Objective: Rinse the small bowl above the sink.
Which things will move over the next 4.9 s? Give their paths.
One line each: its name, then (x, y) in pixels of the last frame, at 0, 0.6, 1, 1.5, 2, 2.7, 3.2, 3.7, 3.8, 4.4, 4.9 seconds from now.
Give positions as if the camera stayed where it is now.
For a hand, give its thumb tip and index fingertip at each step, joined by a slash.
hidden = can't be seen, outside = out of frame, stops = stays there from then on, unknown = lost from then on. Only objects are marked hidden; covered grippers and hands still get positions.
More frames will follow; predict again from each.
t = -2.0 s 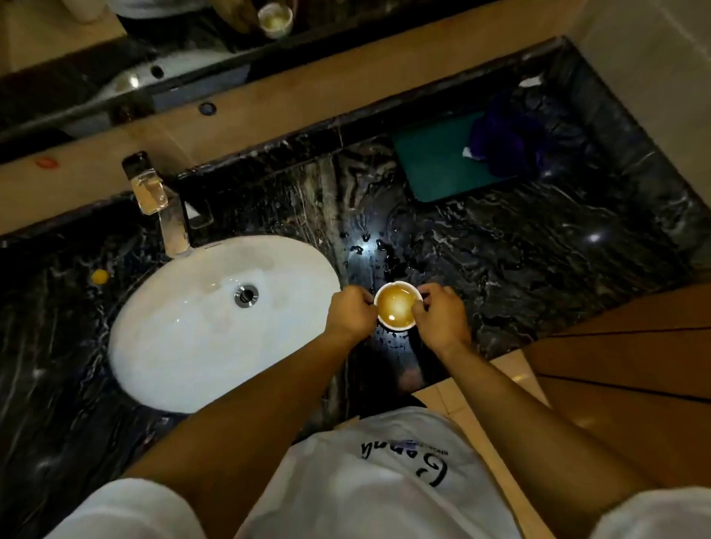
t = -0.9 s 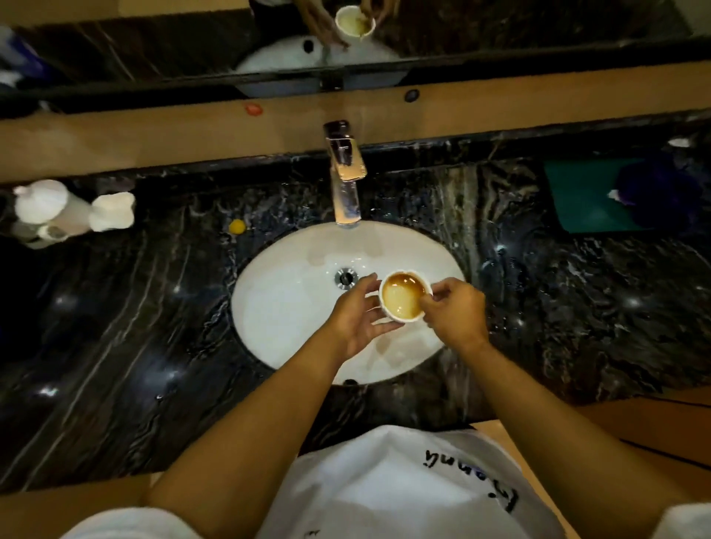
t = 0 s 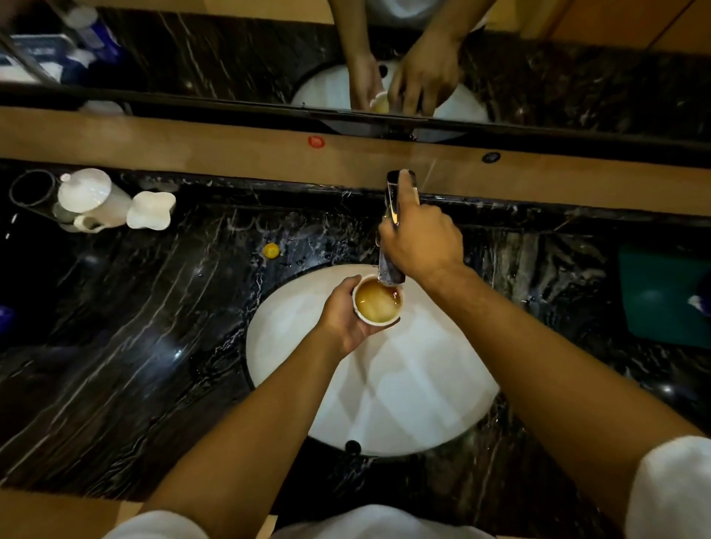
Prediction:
left hand: (362, 282)/(383, 287) (366, 270)/(384, 276) (368, 269)/(388, 273) (367, 269)/(387, 273) (366, 271)/(385, 277) (380, 284)/(377, 275) (389, 320)/(384, 289) (379, 312)/(383, 287) (383, 327)/(385, 292) (382, 322)/(387, 293) (374, 299)/(379, 292)
right hand: (386, 215)/(410, 167) (388, 211)/(407, 163) (387, 207)/(404, 166) (388, 208)/(404, 165) (387, 209)/(405, 163) (405, 285)/(395, 280) (393, 291)/(387, 297) (393, 301)/(390, 295) (397, 296)/(393, 297) (391, 296)/(393, 288) (397, 303)/(395, 289)

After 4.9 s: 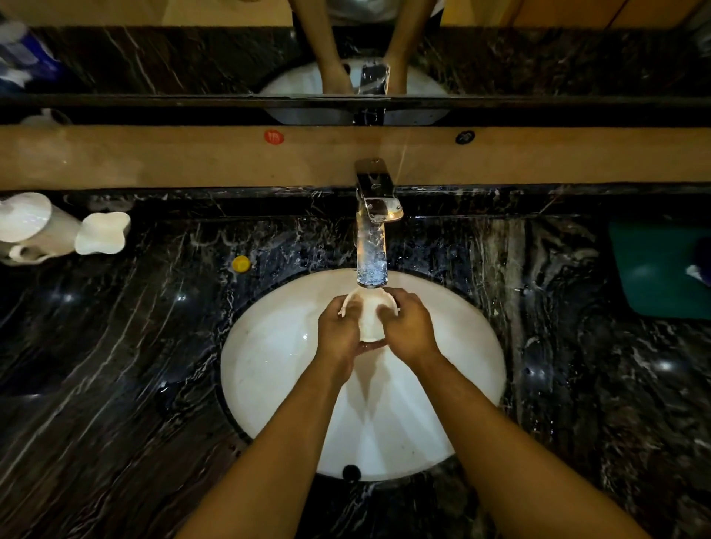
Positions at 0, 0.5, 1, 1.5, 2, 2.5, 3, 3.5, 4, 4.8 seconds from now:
left hand: (359, 304)/(363, 296) (346, 295)/(348, 292) (353, 301)/(356, 294) (360, 290)/(369, 294) (359, 323)/(362, 298) (345, 292)/(351, 288) (354, 301)/(352, 292) (355, 306)/(364, 296) (346, 305)/(354, 288) (353, 297)/(354, 302)
right hand: (383, 306)/(380, 291) (380, 301)/(372, 302) (374, 298)/(371, 295) (372, 308)/(383, 286) (377, 287)/(381, 303) (377, 304)/(376, 309) (377, 316)/(371, 318) (380, 302)/(379, 300) (381, 305)/(375, 304) (389, 306)/(384, 308)

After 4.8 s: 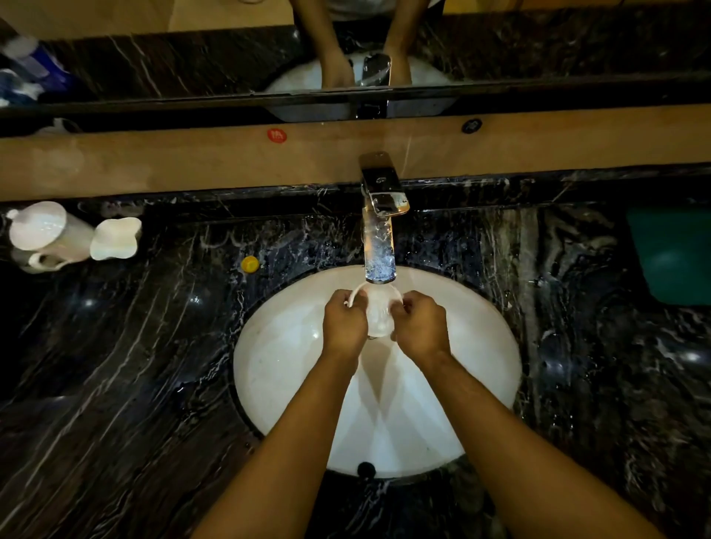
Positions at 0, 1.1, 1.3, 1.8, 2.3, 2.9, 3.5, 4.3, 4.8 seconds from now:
left hand: (361, 293)/(363, 299) (377, 298)/(375, 299) (365, 305)/(376, 298) (358, 305)/(369, 295) (371, 293)/(375, 289) (386, 305)/(399, 311) (379, 299)/(391, 301) (381, 317)/(385, 309) (384, 321)/(381, 317)
right hand: (398, 302)/(394, 304) (395, 313)/(382, 290) (374, 314)/(389, 300) (385, 302)/(382, 295) (386, 294)/(393, 290) (378, 283)/(371, 288) (380, 284)/(369, 292) (371, 281)/(369, 275) (376, 289)/(368, 298)

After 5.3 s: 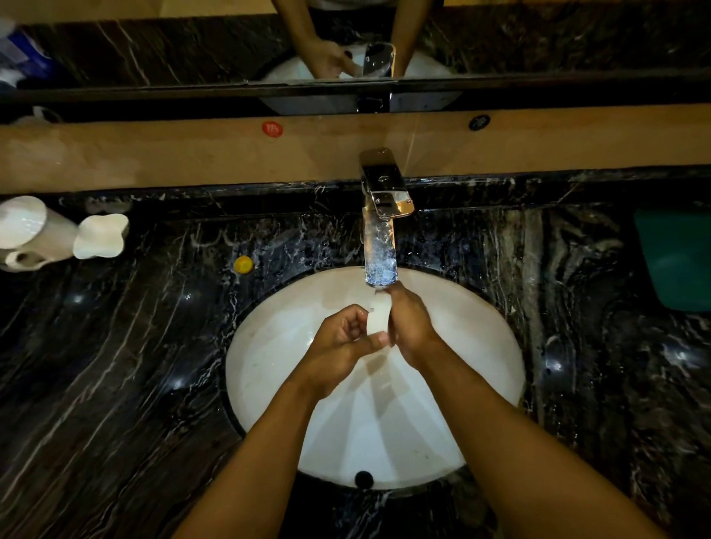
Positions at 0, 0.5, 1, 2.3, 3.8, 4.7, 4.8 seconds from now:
left hand: (389, 335)/(380, 328) (395, 328)/(392, 322) (394, 346)/(387, 328) (380, 310)/(384, 318) (386, 324)/(387, 314) (368, 284)/(379, 294) (349, 278)/(363, 289)
right hand: (381, 288)/(373, 302) (376, 300)/(374, 294) (398, 294)/(384, 290) (367, 287)/(370, 295) (380, 288)/(366, 304) (381, 287)/(366, 290) (377, 287)/(363, 290)

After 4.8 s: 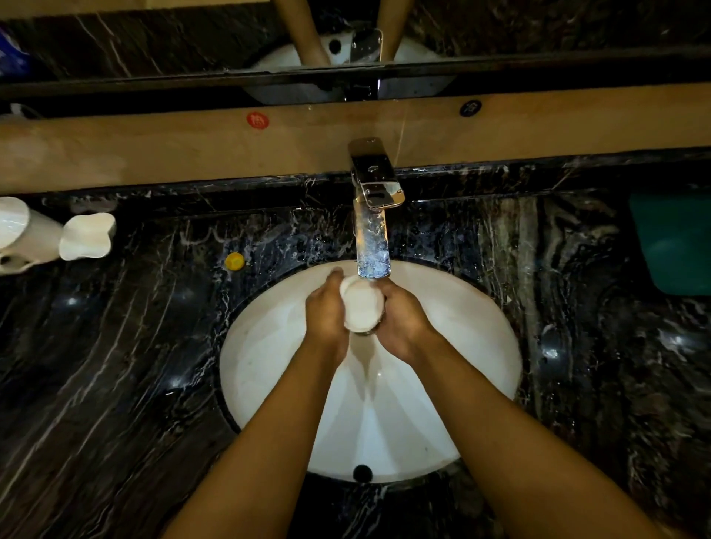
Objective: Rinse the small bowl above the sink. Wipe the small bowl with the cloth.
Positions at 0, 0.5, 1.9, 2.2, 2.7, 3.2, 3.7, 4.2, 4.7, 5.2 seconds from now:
small white bowl: (362, 303) (378, 295) (361, 293) (348, 307) (342, 348) (366, 357) (418, 349) (642, 296) (686, 277) (610, 303)
left hand: (342, 272)/(357, 283) (371, 276)/(378, 277) (343, 276)/(355, 269) (329, 285)/(337, 278) (331, 350)/(335, 322) (348, 354)/(351, 347) (422, 344)/(429, 321) (651, 302)/(641, 277) (699, 276)/(677, 258) (609, 272)/(608, 263)
right hand: (370, 281)/(357, 284) (378, 297)/(378, 275) (394, 188)/(394, 221) (423, 254)/(391, 284) (352, 358)/(345, 338) (387, 368)/(381, 337) (450, 347)/(435, 329) outside outside outside

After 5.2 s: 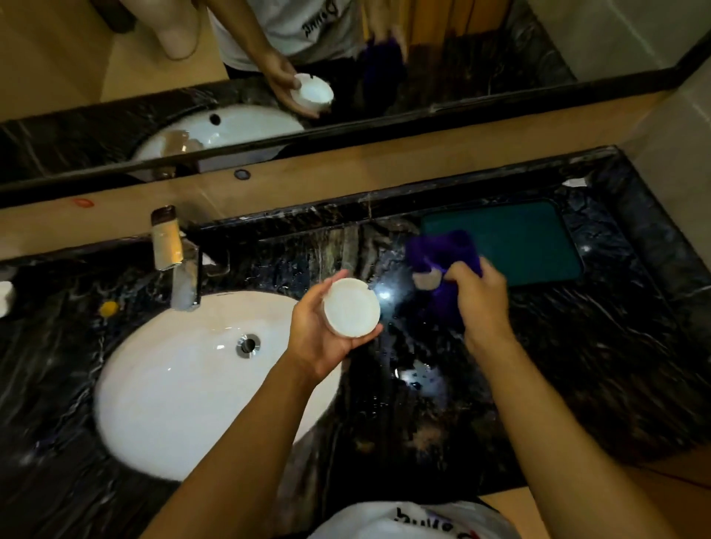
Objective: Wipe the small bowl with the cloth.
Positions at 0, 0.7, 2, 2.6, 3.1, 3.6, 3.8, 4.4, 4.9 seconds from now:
small white bowl: (351, 308) (155, 403) (138, 407) (96, 404) (100, 429) (124, 394) (117, 398) (134, 365) (148, 365)
dark purple cloth: (444, 272) (188, 405) (163, 382) (174, 359) (135, 392) (180, 395) (191, 380) (209, 364) (187, 346)
left hand: (338, 285)/(355, 277) (142, 367)/(169, 357) (132, 367)/(155, 372) (73, 360)/(129, 386) (100, 351)/(147, 386) (128, 362)/(156, 360) (127, 370)/(151, 371) (139, 364)/(146, 334) (131, 340)/(140, 344)
right hand: (448, 272)/(442, 265) (150, 385)/(171, 386) (145, 410)/(152, 365) (146, 343)/(157, 331) (86, 419)/(108, 361) (140, 376)/(161, 350) (153, 372)/(169, 351) (161, 371)/(191, 339) (148, 363)/(177, 329)

